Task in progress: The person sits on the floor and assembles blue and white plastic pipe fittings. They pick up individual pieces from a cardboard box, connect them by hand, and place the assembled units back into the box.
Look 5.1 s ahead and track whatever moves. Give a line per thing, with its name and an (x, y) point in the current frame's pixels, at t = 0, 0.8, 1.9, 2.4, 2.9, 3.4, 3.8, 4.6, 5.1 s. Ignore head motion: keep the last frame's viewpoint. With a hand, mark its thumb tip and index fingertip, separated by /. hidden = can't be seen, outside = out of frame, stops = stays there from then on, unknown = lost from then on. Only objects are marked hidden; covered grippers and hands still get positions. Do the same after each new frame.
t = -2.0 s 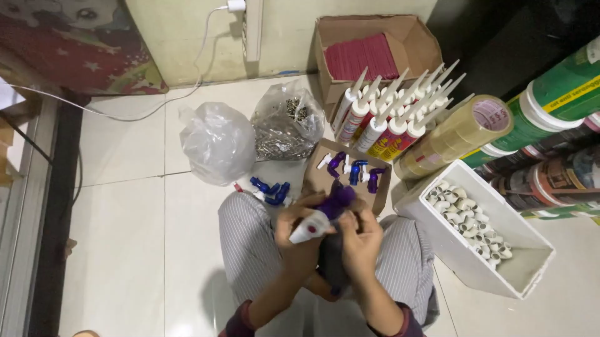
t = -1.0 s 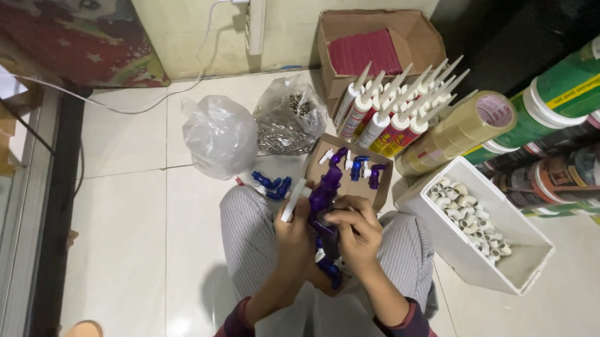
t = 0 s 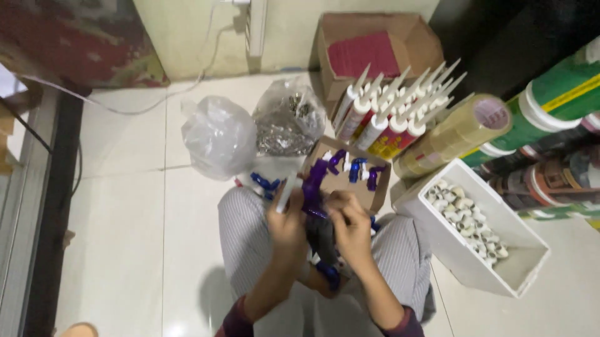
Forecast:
purple plastic tap with white handle: (311, 189) (291, 182) (312, 193) (324, 200) (323, 200) (335, 211) (329, 210) (326, 207) (331, 192)
dark gray cloth: (323, 239) (352, 227) (335, 243) (342, 222) (339, 223) (384, 209) (360, 229) (348, 219) (344, 236)
left hand: (296, 182)/(299, 177) (281, 177)/(286, 172) (301, 187)/(313, 174) (309, 187)/(318, 193) (310, 172)/(326, 194) (334, 211)/(339, 199) (331, 221)/(324, 196) (332, 218)/(319, 177) (331, 187)/(330, 196)
right hand: (327, 205)/(324, 210) (372, 204)/(368, 195) (333, 215)/(337, 211) (346, 190)/(349, 192) (345, 194)/(342, 196) (401, 189)/(402, 187) (352, 208)/(349, 198) (337, 196)/(335, 195) (346, 216)/(340, 208)

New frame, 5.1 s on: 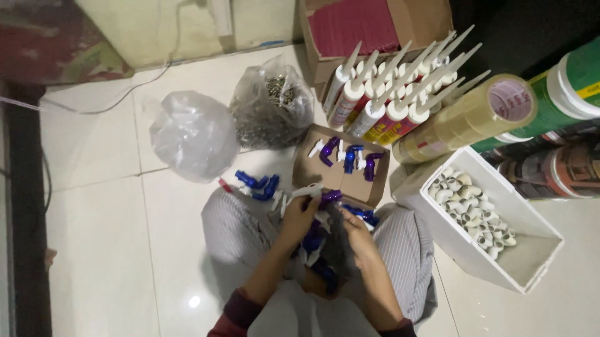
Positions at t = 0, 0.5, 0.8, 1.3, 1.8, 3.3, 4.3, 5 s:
purple plastic tap with white handle: (321, 198) (356, 189) stops
blue plastic tap with white handle: hidden hidden hidden hidden hidden (319, 234) (311, 235) (309, 248)
dark gray cloth: (339, 240) (352, 218) (360, 213) (375, 247) (374, 255) (343, 244) (333, 248) (345, 224)
left hand: (320, 194)/(321, 201) (354, 187)/(350, 186) (357, 189)/(353, 189) (343, 207)/(341, 215) (351, 215)/(349, 217) (305, 252)/(312, 241) (285, 241)/(295, 247) (278, 230)/(308, 254)
right hand: (340, 217)/(333, 208) (358, 191)/(357, 193) (363, 185)/(366, 187) (371, 225)/(372, 223) (353, 228)/(356, 222) (325, 271)/(319, 267) (308, 285)/(307, 271) (355, 216)/(354, 204)

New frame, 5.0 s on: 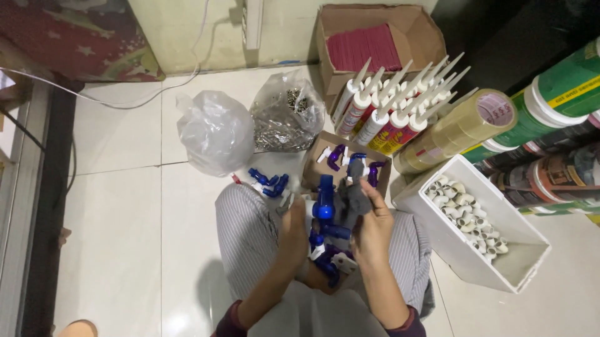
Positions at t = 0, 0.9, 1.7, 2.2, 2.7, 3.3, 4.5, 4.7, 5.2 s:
blue plastic tap with white handle: (324, 208) (321, 205) (315, 203) (319, 204) (318, 208) (316, 207) (330, 216) (327, 219) (338, 228)
dark gray cloth: (352, 199) (336, 218) (333, 218) (335, 221) (328, 231) (326, 231) (321, 247) (319, 247) (329, 256)
left hand: (299, 191)/(322, 214) (298, 221)/(325, 191) (294, 212)/(322, 183) (303, 213)/(322, 188) (295, 218)/(324, 186) (288, 214)/(325, 190) (272, 237)/(334, 218) (267, 237)/(331, 221) (315, 213)/(339, 202)
right hand: (361, 191)/(361, 182) (327, 220)/(328, 214) (336, 227)/(329, 216) (326, 212)/(333, 204) (334, 213)/(330, 205) (332, 222)/(329, 212) (332, 229)/(325, 216) (318, 243)/(321, 236) (348, 224)/(326, 208)

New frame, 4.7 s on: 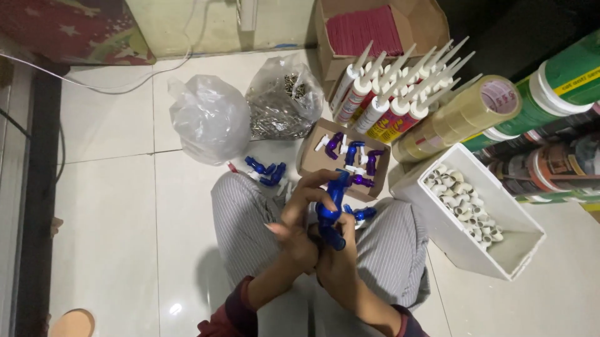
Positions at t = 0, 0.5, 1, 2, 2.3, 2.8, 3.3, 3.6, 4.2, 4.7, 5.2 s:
blue plastic tap with white handle: (329, 210) (339, 219) (314, 198) (321, 189) (318, 182) (320, 183) (317, 182) (316, 185) (321, 185) (318, 180) (317, 191)
dark gray cloth: (319, 238) (328, 246) (331, 251) (346, 214) (339, 218) (343, 220) (347, 213) (341, 208) (343, 206) (344, 227) (340, 214)
left hand: (268, 228)/(333, 212) (317, 204)/(342, 192) (306, 181)/(317, 161) (333, 204)/(324, 186) (316, 181)/(325, 152) (333, 186)/(345, 192) (329, 183)/(332, 189) (328, 188)/(328, 187) (315, 190)/(323, 193) (312, 183)/(319, 180) (314, 192)/(309, 179)
right hand: (318, 234)/(321, 226) (348, 214)/(326, 198) (345, 229)/(358, 229) (350, 195)/(347, 187) (342, 202)/(343, 192) (352, 198)/(353, 193) (355, 194)/(358, 192) (344, 206)/(350, 206) (345, 205)/(349, 202) (342, 202)/(344, 198) (337, 202)/(337, 190)

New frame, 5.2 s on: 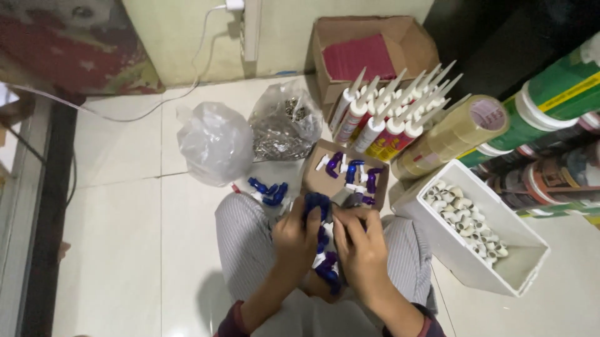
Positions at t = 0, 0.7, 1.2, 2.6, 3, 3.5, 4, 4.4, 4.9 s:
blue plastic tap with white handle: (318, 208) (314, 192) (323, 194) (332, 201) (329, 209) (329, 203) (326, 201) stops
dark gray cloth: (340, 229) (336, 213) (334, 234) (342, 239) (343, 241) (330, 248) (330, 246) (331, 250) (324, 252)
left hand: (315, 209)/(310, 196) (307, 193)/(327, 188) (297, 197)/(334, 188) (320, 198)/(333, 204) (304, 193)/(331, 191) (296, 174)/(335, 184) (300, 186)/(323, 181) (305, 185)/(334, 178) (302, 193)/(324, 174)
right hand: (337, 218)/(337, 207) (323, 221)/(326, 209) (343, 210)/(346, 204) (345, 202)/(347, 197) (345, 199)/(345, 201) (332, 215)/(327, 216) (336, 216)/(333, 212) (334, 224)/(330, 221) (323, 230)/(322, 222)

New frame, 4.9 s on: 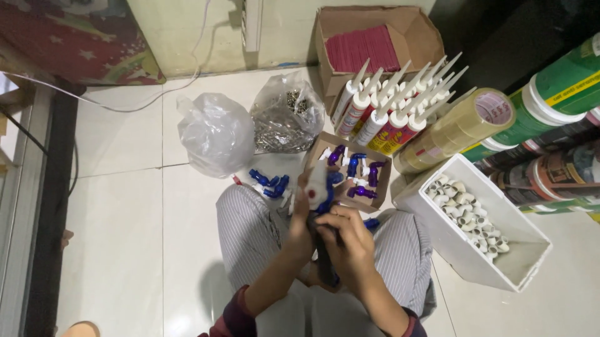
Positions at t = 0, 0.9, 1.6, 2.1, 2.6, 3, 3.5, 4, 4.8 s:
blue plastic tap with white handle: (323, 197) (318, 189) (319, 190) (317, 196) (319, 202) (322, 204) (328, 210) (324, 207) (321, 211)
dark gray cloth: (324, 248) (324, 243) (326, 243) (327, 250) (329, 257) (325, 260) (328, 260) (325, 242) (335, 254)
left hand: (303, 189)/(325, 170) (305, 196)/(325, 174) (318, 205)/(312, 164) (317, 215)/(323, 174) (298, 203)/(334, 179) (310, 198)/(347, 179) (316, 201)/(329, 186) (291, 199)/(306, 186) (301, 195)/(323, 185)
right hand: (323, 225)/(322, 218) (331, 221)/(327, 216) (337, 221)/(337, 216) (338, 227)/(332, 230) (335, 225)/(331, 227) (334, 222)/(332, 225) (334, 216)/(326, 216) (331, 226)/(333, 223) (333, 220)/(326, 202)

